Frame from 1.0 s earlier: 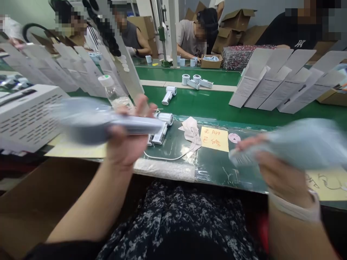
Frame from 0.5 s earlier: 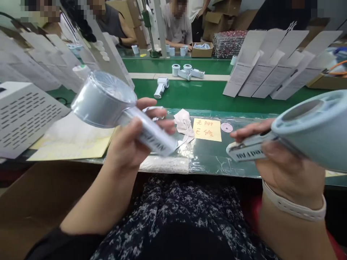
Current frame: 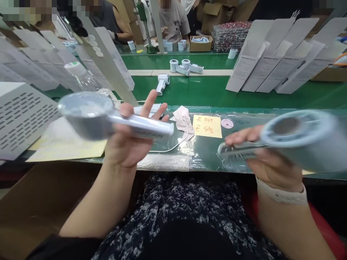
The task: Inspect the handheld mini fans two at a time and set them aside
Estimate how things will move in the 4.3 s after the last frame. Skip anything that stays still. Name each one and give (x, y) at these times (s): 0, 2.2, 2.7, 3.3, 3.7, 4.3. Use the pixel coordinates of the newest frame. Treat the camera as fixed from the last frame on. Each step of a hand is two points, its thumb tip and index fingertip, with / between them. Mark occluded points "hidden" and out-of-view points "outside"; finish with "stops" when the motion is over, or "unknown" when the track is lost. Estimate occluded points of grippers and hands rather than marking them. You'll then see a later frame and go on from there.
light blue handheld mini fan: (111, 121) (150, 121) (164, 107) (157, 98) (151, 96) (142, 94)
light blue handheld mini fan: (287, 142) (304, 118) (300, 112) (288, 93) stops
light blue handheld mini fan: (162, 83) (162, 83) (165, 77) (142, 68) (139, 64) (120, 58)
left hand: (144, 134)/(147, 127) (171, 113)/(174, 104) (164, 115)/(160, 100) (142, 88)/(166, 94) (136, 87)/(159, 96) (122, 85)/(151, 95)
right hand: (264, 137)/(250, 141) (290, 97)/(290, 87) (164, 96)/(167, 92) (180, 116)/(171, 117) (183, 122)/(183, 122) (175, 124)/(176, 125)

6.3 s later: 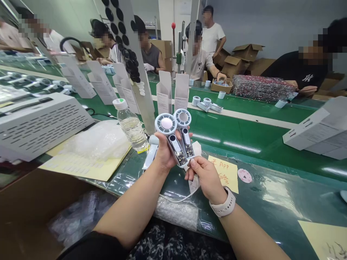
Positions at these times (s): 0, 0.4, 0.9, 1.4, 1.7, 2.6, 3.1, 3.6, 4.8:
light blue handheld mini fan: (171, 138) (175, 139) (184, 143) (187, 147) (199, 157) (197, 153) (188, 148) (196, 154) (176, 153)
light blue handheld mini fan: (185, 131) (187, 132) (199, 141) (203, 147) (213, 160) (211, 159) (205, 151) (209, 143) (190, 144)
pale pink wiping cloth: (197, 149) (197, 149) (206, 151) (214, 152) (222, 158) (223, 157) (228, 156) (210, 163) hidden
white charging cable: (179, 201) (182, 200) (181, 193) stops
left hand: (157, 132)/(179, 141) (161, 134)/(181, 141) (175, 132)/(190, 144) (180, 131)/(194, 148) (192, 141)/(207, 160) (192, 138)/(202, 159) (183, 133)/(195, 153) (190, 146)/(202, 154) (163, 143)/(194, 143)
right hand: (190, 158)/(190, 168) (191, 157)/(190, 169) (204, 154)/(201, 150) (217, 152)/(216, 156) (220, 148)/(223, 142) (213, 155)/(216, 138) (224, 145)/(223, 149) (203, 152)/(207, 152) (205, 151)/(193, 150)

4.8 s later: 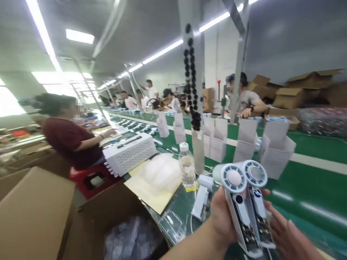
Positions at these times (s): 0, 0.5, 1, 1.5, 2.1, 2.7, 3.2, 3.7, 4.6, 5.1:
light blue handheld mini fan: (239, 202) (256, 195) (254, 196) (257, 190) (258, 193) (261, 195) (259, 194) (271, 198) (272, 200) (279, 206)
light blue handheld mini fan: (258, 196) (282, 208) (306, 219) (308, 209) (309, 212) (306, 210) (309, 215) (316, 215) (329, 223) (323, 224)
left hand: (224, 187)/(261, 195) (248, 194)/(256, 194) (269, 218)/(255, 198) (275, 218)/(265, 192) (274, 211)/(266, 198) (276, 211)/(268, 198) (257, 189)/(252, 188) (275, 213)/(265, 193) (277, 210)/(276, 194) (276, 218)/(267, 193)

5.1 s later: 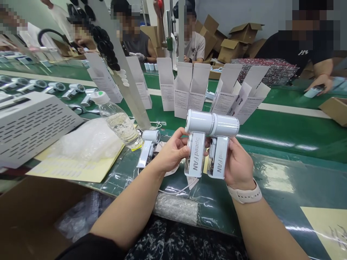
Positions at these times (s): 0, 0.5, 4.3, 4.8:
left hand: (191, 150)/(193, 133) (191, 149)/(193, 134) (142, 228)/(148, 221) (91, 171)/(98, 169)

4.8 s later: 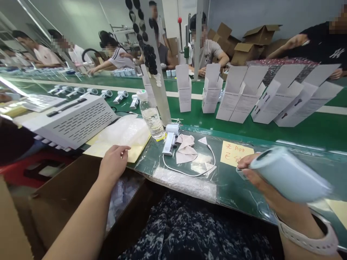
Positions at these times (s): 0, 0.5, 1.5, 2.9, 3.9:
light blue handheld mini fan: hidden hidden (251, 202) (226, 201) (238, 208)
left hand: (128, 152)/(132, 152) (129, 153)/(131, 155) (130, 154)/(132, 154) (175, 169)/(174, 167) unknown

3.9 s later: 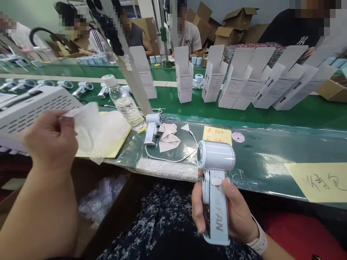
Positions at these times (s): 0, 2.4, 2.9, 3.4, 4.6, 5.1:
light blue handheld mini fan: (216, 184) (210, 198) (80, 199) hidden hidden hidden
translucent plastic bag: hidden (209, 197) (80, 197) hidden hidden hidden

